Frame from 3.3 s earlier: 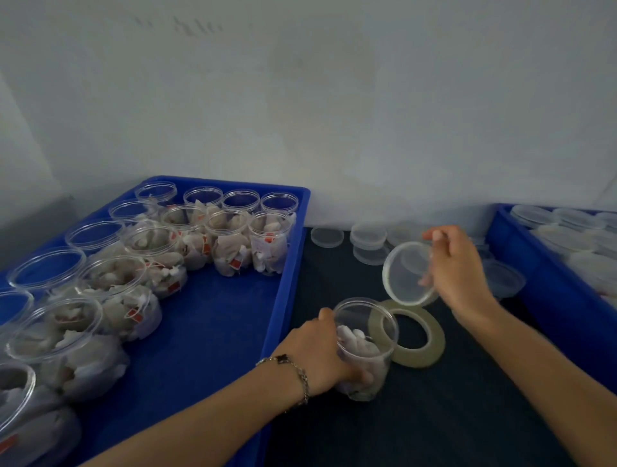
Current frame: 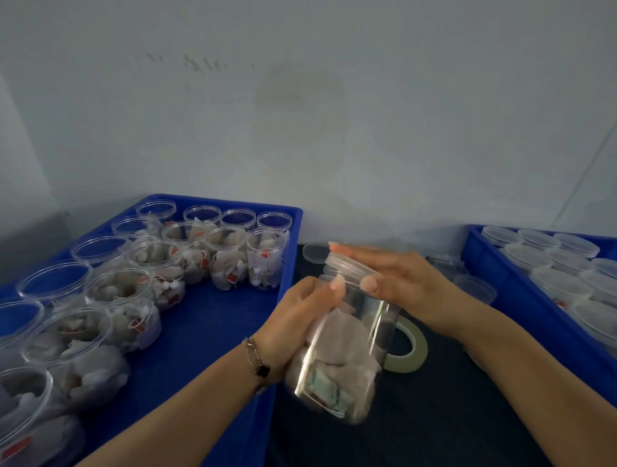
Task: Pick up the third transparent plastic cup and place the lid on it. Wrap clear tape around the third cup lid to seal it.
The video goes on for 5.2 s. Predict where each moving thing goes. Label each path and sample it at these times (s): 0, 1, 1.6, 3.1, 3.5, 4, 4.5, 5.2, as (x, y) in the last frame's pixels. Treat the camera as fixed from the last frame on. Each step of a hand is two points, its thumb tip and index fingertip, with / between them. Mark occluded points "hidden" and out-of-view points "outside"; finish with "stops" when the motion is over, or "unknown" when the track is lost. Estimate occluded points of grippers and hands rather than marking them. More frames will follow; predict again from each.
clear plastic cup of tea bags: (342, 347) (332, 329) (347, 350) (351, 352) stops
translucent round lid: (362, 273) (337, 291) (349, 320) stops
thick yellowish roll of clear tape: (397, 344) (397, 344) (410, 342) (439, 374) (445, 403) (444, 394) (447, 353) (431, 343)
left hand: (354, 280)/(343, 293) (360, 334)/(325, 271) (361, 365)/(339, 285) (375, 363)/(365, 378) (365, 347)/(355, 354) (335, 356)/(322, 362) (331, 356)/(318, 361) (335, 340)/(314, 331)
right hand: (347, 277)/(324, 243) (356, 265)/(358, 246) (386, 350)/(404, 352) (390, 407)/(401, 364) (405, 414)/(392, 338) (396, 371)/(379, 352) (391, 352)/(385, 315) (384, 340)/(379, 308)

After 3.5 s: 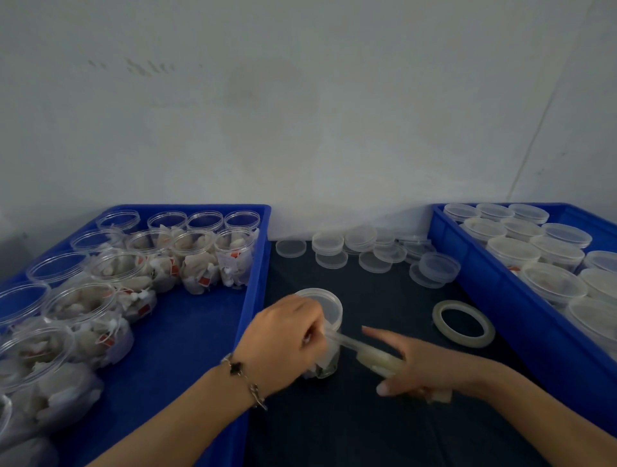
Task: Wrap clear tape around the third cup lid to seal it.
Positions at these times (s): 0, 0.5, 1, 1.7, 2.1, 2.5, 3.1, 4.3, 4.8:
clear plastic cup of tea bags: (319, 339) (319, 339) (319, 339) (319, 339) (319, 339) (315, 337) (312, 323) (310, 307) (297, 317)
translucent round lid: (316, 307) (316, 307) (316, 307) (316, 307) (316, 307) (314, 310) (318, 277) (321, 256) (302, 268)
thick yellowish roll of clear tape: (400, 372) (398, 362) (400, 325) (388, 318) (389, 319) (387, 316) (386, 307) (362, 264) (356, 281)
left hand: (326, 330)/(317, 338) (303, 343)/(289, 350) (299, 343)/(285, 350) (304, 328)/(283, 322) (306, 340)/(310, 281) (315, 353)/(307, 295) (325, 317)/(297, 254) (289, 265)/(304, 275) (324, 307)/(286, 279)
right hand: (371, 388)/(359, 320) (361, 350)/(347, 334) (357, 332)/(351, 299) (351, 322)/(345, 292) (352, 323)/(344, 293) (351, 322)/(343, 292) (374, 316)/(362, 267) (352, 266)/(358, 243) (340, 288)/(340, 263)

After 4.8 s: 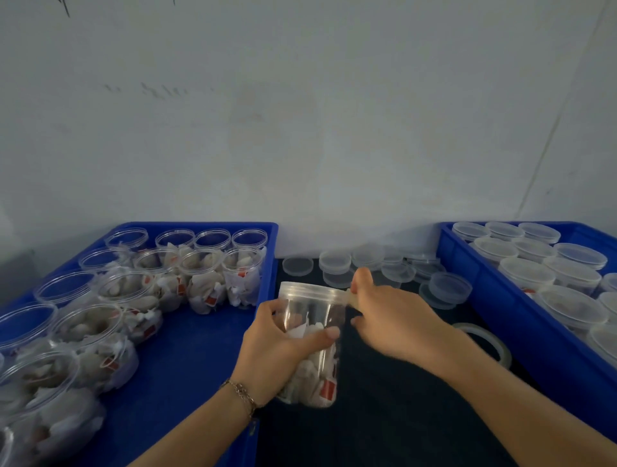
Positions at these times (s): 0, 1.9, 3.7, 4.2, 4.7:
clear plastic cup of tea bags: (309, 347) (332, 370) hidden (340, 349) (304, 374)
translucent round lid: (314, 294) (346, 297) hidden (351, 285) (311, 316)
thick yellowish roll of clear tape: (368, 306) (359, 287) hidden (372, 281) hidden
left hand: (337, 336)/(296, 302) (347, 320)/(363, 317) unknown
right hand: (351, 312)/(351, 286) (333, 310)/(339, 262) (337, 302)/(336, 270) (366, 283)/(371, 238) (336, 345)/(327, 283)

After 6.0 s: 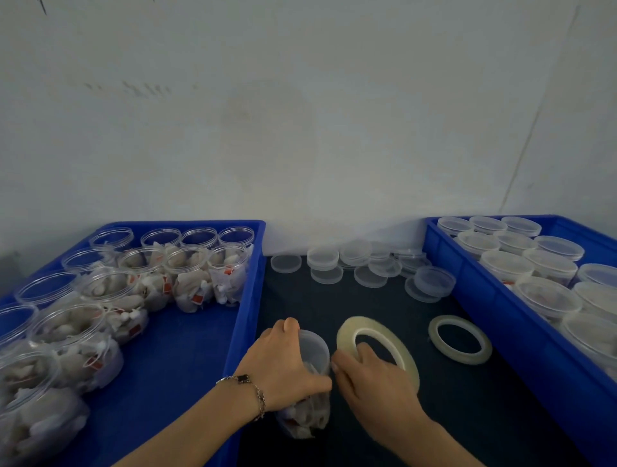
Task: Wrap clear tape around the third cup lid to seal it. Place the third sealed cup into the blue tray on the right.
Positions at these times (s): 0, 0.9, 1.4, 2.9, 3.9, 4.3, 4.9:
clear plastic cup of tea bags: (304, 387) (308, 389) (311, 361) outside hidden hidden hidden
translucent round lid: (304, 352) (304, 368) (308, 338) outside hidden hidden hidden
thick yellowish roll of clear tape: (378, 356) (357, 317) (349, 338) hidden (352, 337) stops
left hand: (334, 378)/(307, 333) (322, 380)/(312, 337) (338, 363)/(325, 309) outside (440, 288)/(429, 269) (237, 294)/(226, 293) (186, 285)/(183, 285)
right hand: (332, 362)/(336, 365) (320, 322)/(316, 306) (342, 346)/(321, 307) outside (519, 252)/(511, 248) (292, 274)/(287, 267) (204, 269)/(201, 255)

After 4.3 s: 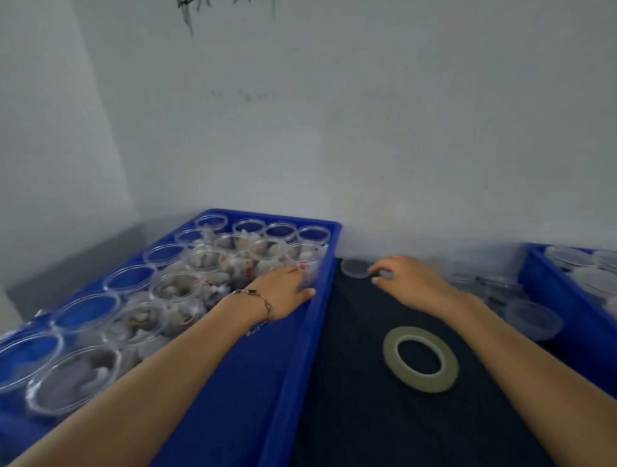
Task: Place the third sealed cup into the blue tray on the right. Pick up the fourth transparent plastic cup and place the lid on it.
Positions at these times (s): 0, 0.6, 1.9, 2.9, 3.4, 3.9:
clear plastic cup of tea bags: (305, 262) (301, 257) (397, 377) (392, 375) stops
translucent round lid: (533, 319) (533, 319) (533, 319) (533, 318) (515, 321) (452, 313)
left hand: (310, 288)/(300, 285) (265, 272)/(262, 271) (405, 408)/(385, 337) (395, 402)/(382, 336) (396, 400)/(384, 335) (399, 400)/(380, 332)
right hand: (365, 279)/(361, 271) (282, 260)/(281, 246) (397, 427)/(393, 399) (521, 324)/(521, 313) (502, 339)/(527, 342) (473, 288)/(461, 293)

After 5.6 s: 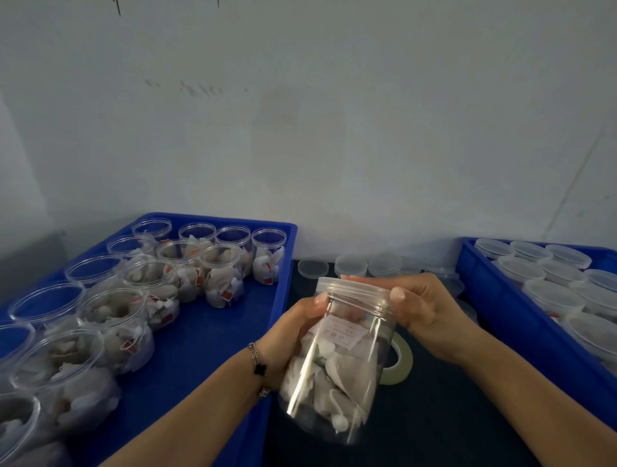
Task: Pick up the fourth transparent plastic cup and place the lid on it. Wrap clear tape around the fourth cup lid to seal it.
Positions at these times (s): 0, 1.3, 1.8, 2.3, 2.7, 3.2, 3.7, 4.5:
thick yellowish roll of clear tape: (383, 356) (383, 356) (383, 356) (397, 375) (418, 386) (415, 390) (411, 388) (439, 357)
clear plastic cup of tea bags: (339, 364) (342, 340) (333, 362) (337, 354) stops
translucent round lid: (359, 293) (344, 300) (349, 328) (338, 327) stops
left hand: (341, 294)/(349, 292) (369, 346)/(343, 285) (368, 374)/(336, 293) (352, 370)/(329, 300) (376, 390)/(388, 346) (373, 378)/(368, 369) (367, 368)/(360, 375) (330, 353)/(319, 357)
right hand: (393, 283)/(346, 287) (341, 327)/(323, 260) (355, 317)/(366, 288) (373, 393)/(394, 392) (394, 417)/(409, 410) (388, 413)/(411, 412) (385, 416)/(402, 407) (407, 378)/(414, 309)

